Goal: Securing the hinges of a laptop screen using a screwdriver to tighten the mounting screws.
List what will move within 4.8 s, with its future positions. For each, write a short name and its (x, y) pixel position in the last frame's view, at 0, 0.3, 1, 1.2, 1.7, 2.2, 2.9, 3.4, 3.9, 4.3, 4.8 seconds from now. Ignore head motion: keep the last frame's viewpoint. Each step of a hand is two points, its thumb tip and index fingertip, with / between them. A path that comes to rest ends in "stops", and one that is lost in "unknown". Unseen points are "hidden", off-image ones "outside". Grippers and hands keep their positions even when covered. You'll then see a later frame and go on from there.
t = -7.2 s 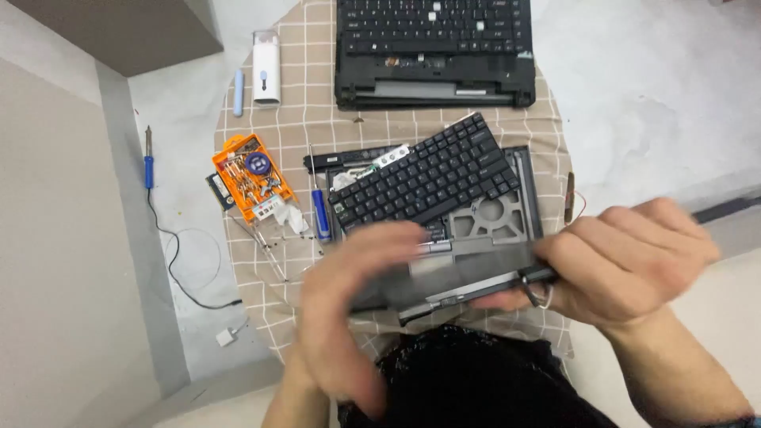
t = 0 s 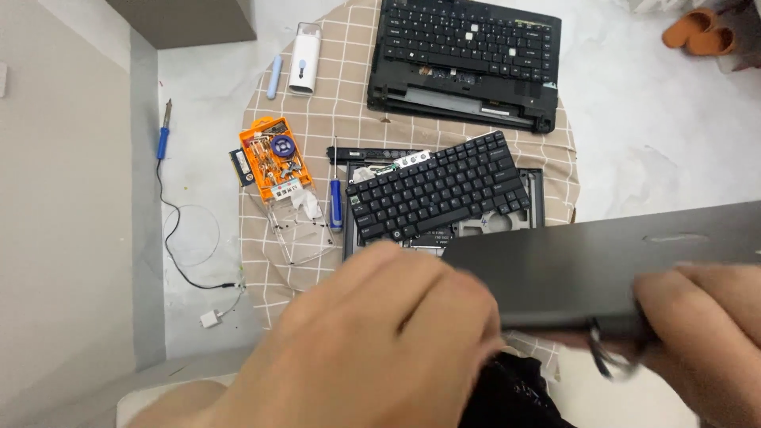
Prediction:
dark gray laptop screen panel: (606, 271) (523, 252) (600, 255) (592, 271) (611, 288) (626, 291) (581, 307) (543, 305) (543, 311) (517, 316) (672, 236)
left hand: (457, 318)/(453, 349) (414, 271)/(423, 279) (481, 342)/(497, 344) (495, 366)/(501, 363) (521, 377)/(535, 379) (522, 374)/(542, 378) (463, 367)/(451, 371) (445, 347)/(436, 345) (471, 355)/(455, 336) (448, 337)/(419, 335) (345, 172)/(342, 178)
right hand: (594, 321)/(654, 297) (497, 261)/(619, 272) (567, 331)/(630, 232) (567, 352)/(624, 247) (596, 364)/(642, 263) (605, 370)/(652, 261) (512, 346)/(649, 298) (481, 333)/(621, 306) (481, 337)/(620, 320) (465, 337)/(590, 329) (443, 320)/(539, 280)

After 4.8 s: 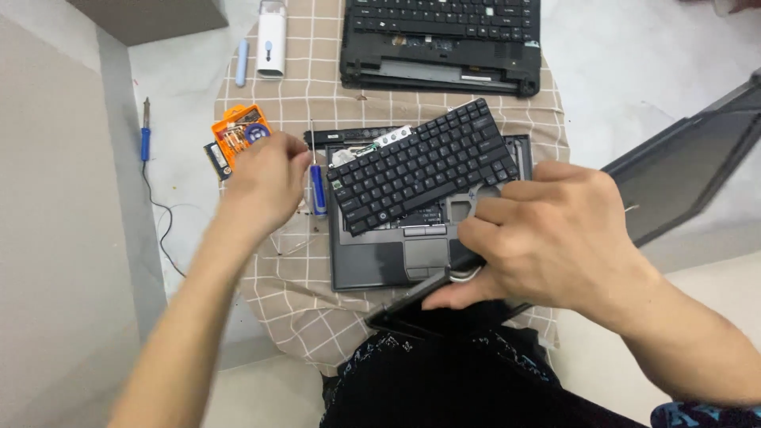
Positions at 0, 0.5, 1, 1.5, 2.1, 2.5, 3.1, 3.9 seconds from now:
dark gray laptop screen panel: (648, 196) (492, 258) (489, 215) (506, 182) (527, 186) (532, 197) (534, 195) (507, 221)
blue-handled screwdriver: (316, 172) (324, 187) (333, 202) (428, 302) (405, 267) (467, 246) (452, 282) (418, 319)
left hand: (312, 156)/(311, 163) (315, 171)/(304, 148) (321, 190)/(295, 151) (422, 320)/(449, 264) (396, 272)/(434, 264) (494, 262)/(503, 233) (536, 302)/(500, 286) (504, 355)/(487, 341)
right hand: (416, 304)/(513, 254) (454, 318)/(539, 252) (545, 323)/(552, 237) (550, 343)/(544, 255) (549, 306)/(523, 205) (625, 345)/(567, 229) (597, 345)/(563, 234) (555, 373)/(528, 286)

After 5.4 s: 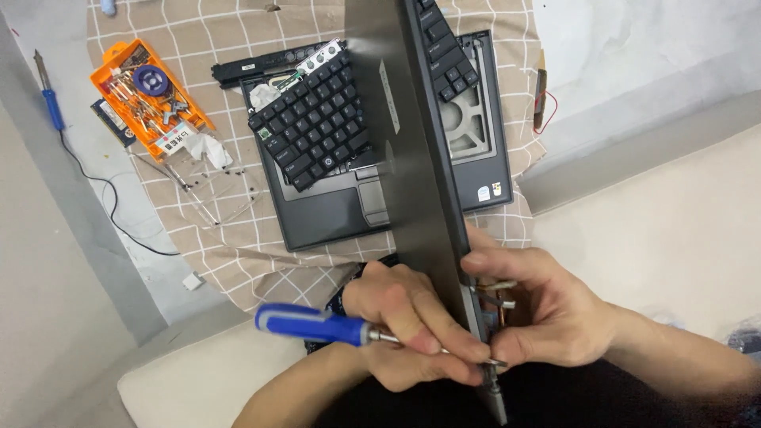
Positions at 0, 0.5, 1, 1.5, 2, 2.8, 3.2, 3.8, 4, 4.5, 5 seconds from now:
dark gray laptop screen panel: (422, 178) (426, 175) (423, 172) (428, 173) (431, 176) (421, 201) (423, 180) (385, 188) (362, 188) (348, 183) (350, 136)
blue-handled screwdriver: (359, 332) (350, 311) (349, 300) (350, 307) (357, 317) (80, 366) (111, 196) outside outside outside (61, 2)
left hand: (470, 375)/(423, 344) (440, 344)/(408, 324) (436, 338)/(411, 315) (444, 349)/(412, 323) (448, 370)/(421, 333) (144, 297)/(150, 305) (157, 84)/(161, 120) outside outside outside outside
right hand: (500, 351)/(465, 262) (500, 347)/(472, 247) (497, 341)/(476, 242) (494, 354)/(482, 245) (502, 354)/(485, 242) (375, 297)/(510, 183) (374, 121)/(500, 130) outside outside outside outside

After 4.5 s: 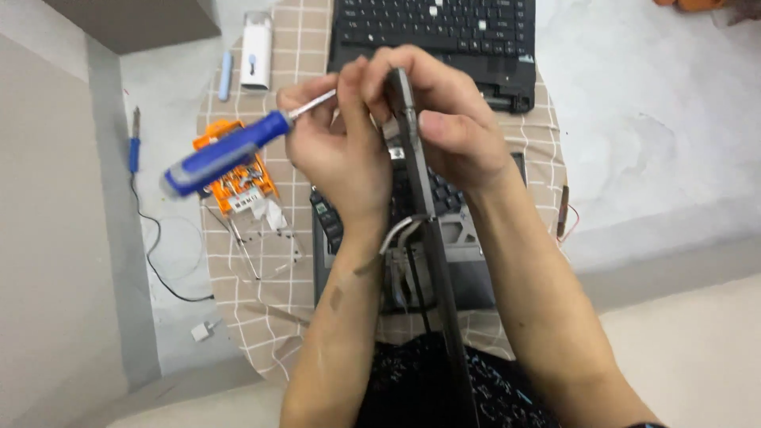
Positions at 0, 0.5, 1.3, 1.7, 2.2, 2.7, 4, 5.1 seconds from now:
dark gray laptop screen panel: (438, 273) (453, 244) (450, 244) (449, 245) (447, 243) (442, 238) (432, 238) (429, 235)
blue-handled screwdriver: (274, 125) (291, 142) (308, 146) (317, 151) (321, 141) (319, 141) (312, 150) (309, 159)
left hand: (349, 89)/(332, 102) (360, 125)/(337, 133) (372, 137)/(347, 141) (380, 134)/(355, 138) (374, 118)/(347, 121) (373, 120)/(347, 124) (388, 125)/(353, 126) (395, 124)/(357, 123)
right hand: (423, 121)/(377, 99) (465, 111)/(431, 95) (460, 117)/(421, 98) (462, 115)/(423, 94) (461, 126)/(421, 89) (457, 160)/(415, 84) (452, 162)/(403, 94) (444, 162)/(397, 91)

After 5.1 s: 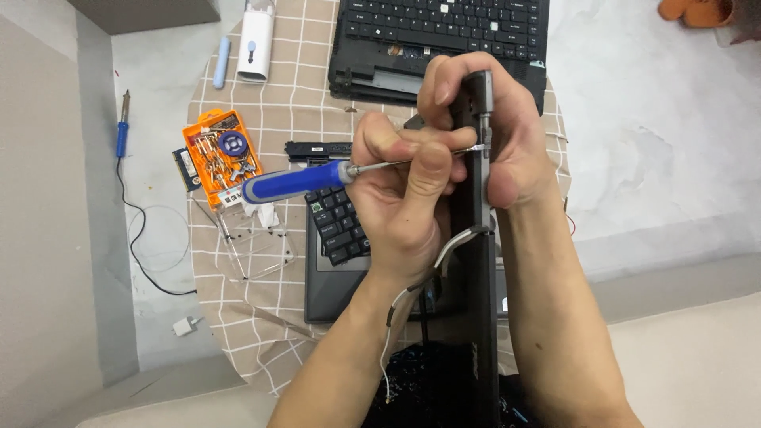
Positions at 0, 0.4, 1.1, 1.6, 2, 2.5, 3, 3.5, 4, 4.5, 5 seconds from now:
dark gray laptop screen panel: (476, 273) (477, 277) (486, 276) (491, 276) (482, 278) (476, 280) (492, 271) (507, 266) (497, 268) (489, 269) (482, 271)
blue-handled screwdriver: (338, 174) (335, 172) (344, 177) (350, 188) (337, 182) (335, 168) (241, 128) (268, 138) (303, 145) (306, 148) (324, 146)
left hand: (445, 140)/(395, 134) (454, 141)/(399, 132) (464, 142)/(408, 132) (471, 150)/(410, 137) (467, 154)/(408, 141) (462, 152)/(401, 135) (389, 173)/(268, 82) (331, 128)/(300, 121) (375, 126)/(308, 127) (368, 134)/(308, 111) (355, 128)/(333, 122)
right hand: (506, 192)/(443, 99) (507, 200)/(438, 102) (519, 193)/(452, 102) (525, 194)/(456, 104) (516, 203)/(443, 104) (510, 208)/(439, 105) (535, 155)/(468, 103) (537, 137)/(499, 106) (551, 137)/(478, 109) (522, 142)/(472, 105) (502, 129)/(451, 110)

